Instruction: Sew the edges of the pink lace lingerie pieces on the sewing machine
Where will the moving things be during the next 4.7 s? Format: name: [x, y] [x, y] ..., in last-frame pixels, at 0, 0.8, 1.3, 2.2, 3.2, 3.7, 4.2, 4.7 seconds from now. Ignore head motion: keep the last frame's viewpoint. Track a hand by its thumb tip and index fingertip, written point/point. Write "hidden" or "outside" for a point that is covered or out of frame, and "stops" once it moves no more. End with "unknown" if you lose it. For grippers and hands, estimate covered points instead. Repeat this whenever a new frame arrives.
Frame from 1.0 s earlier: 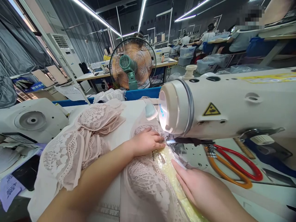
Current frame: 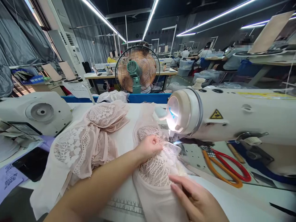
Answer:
pink lace bra piece: [155, 154] [159, 157] [159, 157] [160, 154] [160, 147] [161, 146] [160, 143] [160, 140]
left hand: [161, 148]/[158, 145] [162, 164]/[166, 153] [162, 163]/[166, 151] [165, 157]/[162, 148] [158, 153]/[158, 133] [157, 144]/[155, 132] [185, 210]/[183, 187] [183, 206]/[177, 190]

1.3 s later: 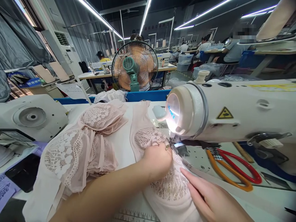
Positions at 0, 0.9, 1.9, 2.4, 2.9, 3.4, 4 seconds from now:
pink lace bra piece: [160, 159] [159, 156] [154, 148] [154, 148] [155, 145] [155, 141] [154, 135]
left hand: [163, 166]/[167, 152] [165, 160]/[162, 150] [158, 156]/[157, 133] [157, 145]/[154, 132] [189, 219]/[186, 191] [187, 214]/[180, 196] [168, 182]/[175, 176]
right hand: [189, 182]/[178, 169] [190, 178]/[177, 168] [192, 182]/[175, 158] unknown

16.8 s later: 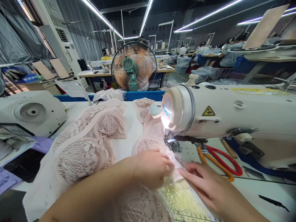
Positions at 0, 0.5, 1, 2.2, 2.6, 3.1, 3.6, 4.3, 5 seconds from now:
pink lace bra piece: [152, 168] [152, 165] [149, 160] [147, 155] [147, 154] [147, 151] [154, 155] [155, 154] [156, 153]
left hand: [162, 178]/[166, 177] [162, 176]/[170, 178] [161, 161]/[159, 165] [157, 143]/[159, 143] [164, 165]/[162, 161] [153, 142]/[156, 140] [153, 160]/[160, 152] [154, 158]/[162, 150] [169, 186]/[156, 150]
right hand: [192, 180]/[179, 172] [189, 185]/[185, 189] [183, 176]/[171, 163] [175, 169]/[168, 160] [179, 166]/[170, 164] [166, 189]/[159, 182] [184, 180]/[172, 168] [181, 172]/[171, 161] [185, 175]/[175, 173]

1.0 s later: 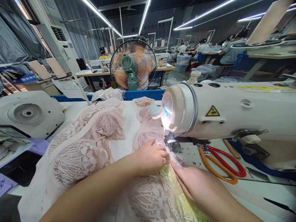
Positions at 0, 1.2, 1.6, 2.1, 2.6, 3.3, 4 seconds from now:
pink lace bra piece: [149, 162] [146, 156] [147, 155] [146, 152] [154, 156] [155, 155] [155, 154]
left hand: [161, 162]/[159, 166] [157, 144]/[159, 144] [165, 167]/[162, 163] [153, 143]/[155, 141] [153, 161]/[160, 153] [153, 160]/[162, 151] [169, 189]/[155, 152]
right hand: [184, 178]/[171, 165] [176, 171]/[168, 161] [180, 168]/[171, 165] [167, 193]/[159, 184] [185, 182]/[173, 169] [182, 175]/[172, 162] [186, 177]/[176, 175]

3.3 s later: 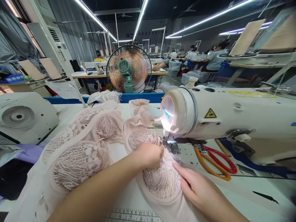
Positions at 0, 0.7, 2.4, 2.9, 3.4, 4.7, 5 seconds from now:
pink lace bra piece: [155, 157] [155, 156] [157, 145] [154, 145] [153, 140] [148, 124] [147, 122]
left hand: [154, 162]/[162, 153] [171, 191]/[155, 154] [158, 157]/[156, 142] [181, 203]/[176, 189] outside/[178, 188] [170, 177]/[165, 153] [168, 171]/[162, 148]
right hand: [182, 175]/[171, 164] [186, 177]/[176, 176] unknown

